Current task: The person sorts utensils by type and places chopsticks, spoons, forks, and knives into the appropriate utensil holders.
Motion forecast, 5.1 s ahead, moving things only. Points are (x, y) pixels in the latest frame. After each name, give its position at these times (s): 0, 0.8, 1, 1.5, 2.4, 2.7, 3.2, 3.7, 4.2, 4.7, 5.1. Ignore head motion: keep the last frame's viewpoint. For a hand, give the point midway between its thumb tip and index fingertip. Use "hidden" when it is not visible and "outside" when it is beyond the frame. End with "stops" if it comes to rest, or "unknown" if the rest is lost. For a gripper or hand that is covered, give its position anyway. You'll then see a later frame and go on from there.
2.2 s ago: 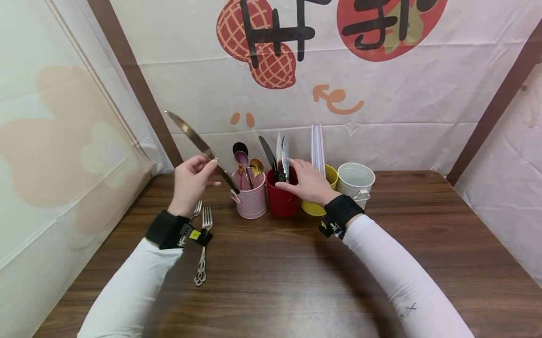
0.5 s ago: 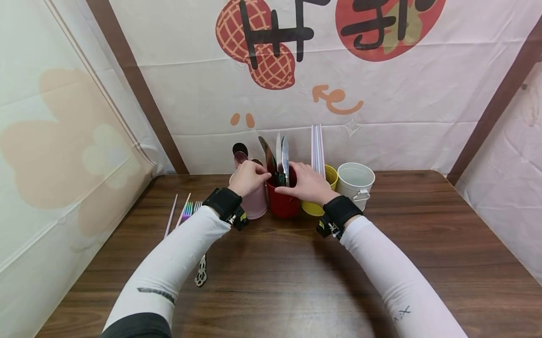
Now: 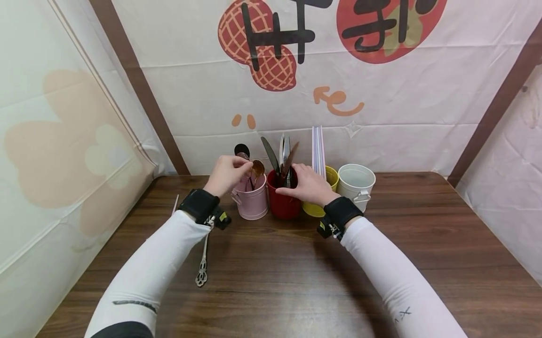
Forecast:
ornate silver fork: (206, 248) (206, 248) (206, 248) (206, 248) (204, 245) (201, 244) (200, 234) (196, 203) (217, 178) (286, 154) (329, 154)
left hand: (241, 165) (197, 210) (197, 224) (198, 236) (195, 242) (195, 240) (194, 225) (184, 191) (206, 171) (273, 149) (316, 151)
right hand: (271, 180) (271, 179) (270, 179) (270, 180) (287, 177) (327, 166) (346, 172) stops

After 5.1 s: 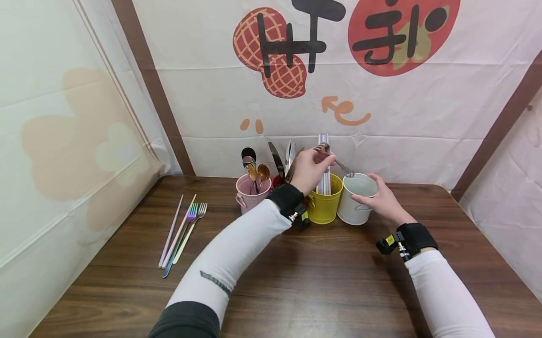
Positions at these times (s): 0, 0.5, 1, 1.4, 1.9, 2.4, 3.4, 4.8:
ornate silver fork: (335, 161) (345, 174) (354, 179) stops
iridescent rainbow fork: (181, 238) (181, 238) (181, 238) (181, 238) (181, 238) (181, 238) (183, 234) (202, 157)
left hand: (322, 157) (334, 178) (324, 166) (292, 182) (218, 186) (180, 187) (174, 229) (186, 152)

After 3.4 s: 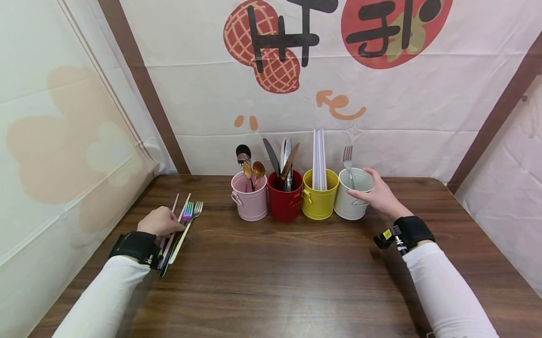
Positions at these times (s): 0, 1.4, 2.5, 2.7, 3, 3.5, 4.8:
iridescent rainbow fork: (177, 237) (192, 159) (325, 145) (331, 154) (339, 169) (339, 174) (348, 171)
left hand: (170, 230) (178, 152) (313, 141) (319, 151) (329, 164) (327, 174) (168, 199)

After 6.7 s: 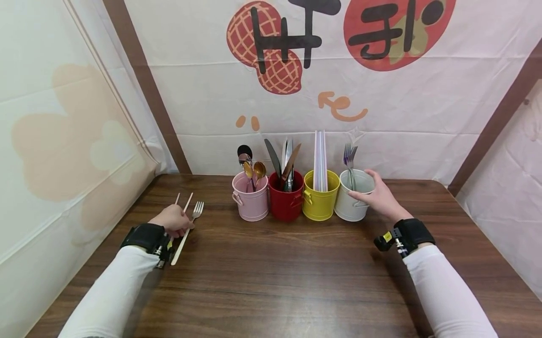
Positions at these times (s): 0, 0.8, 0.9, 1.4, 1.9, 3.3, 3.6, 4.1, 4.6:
cream-handled fork: (186, 233) (183, 188) (181, 182) (206, 151) (284, 145) (345, 178) stops
left hand: (181, 228) (172, 185) (169, 178) (193, 148) (273, 144) (331, 180) (328, 179) (304, 172) (226, 186)

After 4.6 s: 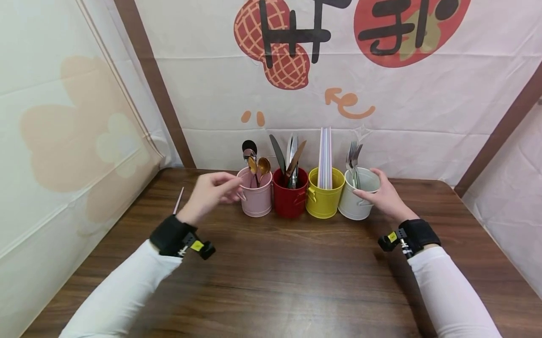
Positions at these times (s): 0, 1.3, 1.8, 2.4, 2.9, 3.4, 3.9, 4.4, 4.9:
pink chopstick: (180, 223) (180, 223) (180, 224) (180, 196) (174, 165) (229, 139) (292, 143) (313, 158) (314, 164)
left hand: (231, 182) (175, 214) (174, 217) (171, 190) (167, 163) (223, 142) (282, 144) (302, 155) (303, 168)

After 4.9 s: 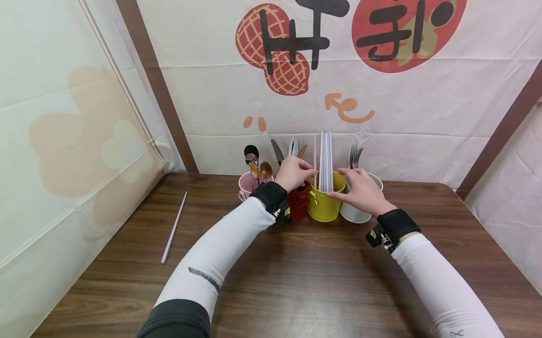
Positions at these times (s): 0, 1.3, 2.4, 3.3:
lilac chopstick: (174, 227) (174, 227) (176, 225) (216, 167)
left hand: (304, 171) (175, 193) (172, 216) (202, 152)

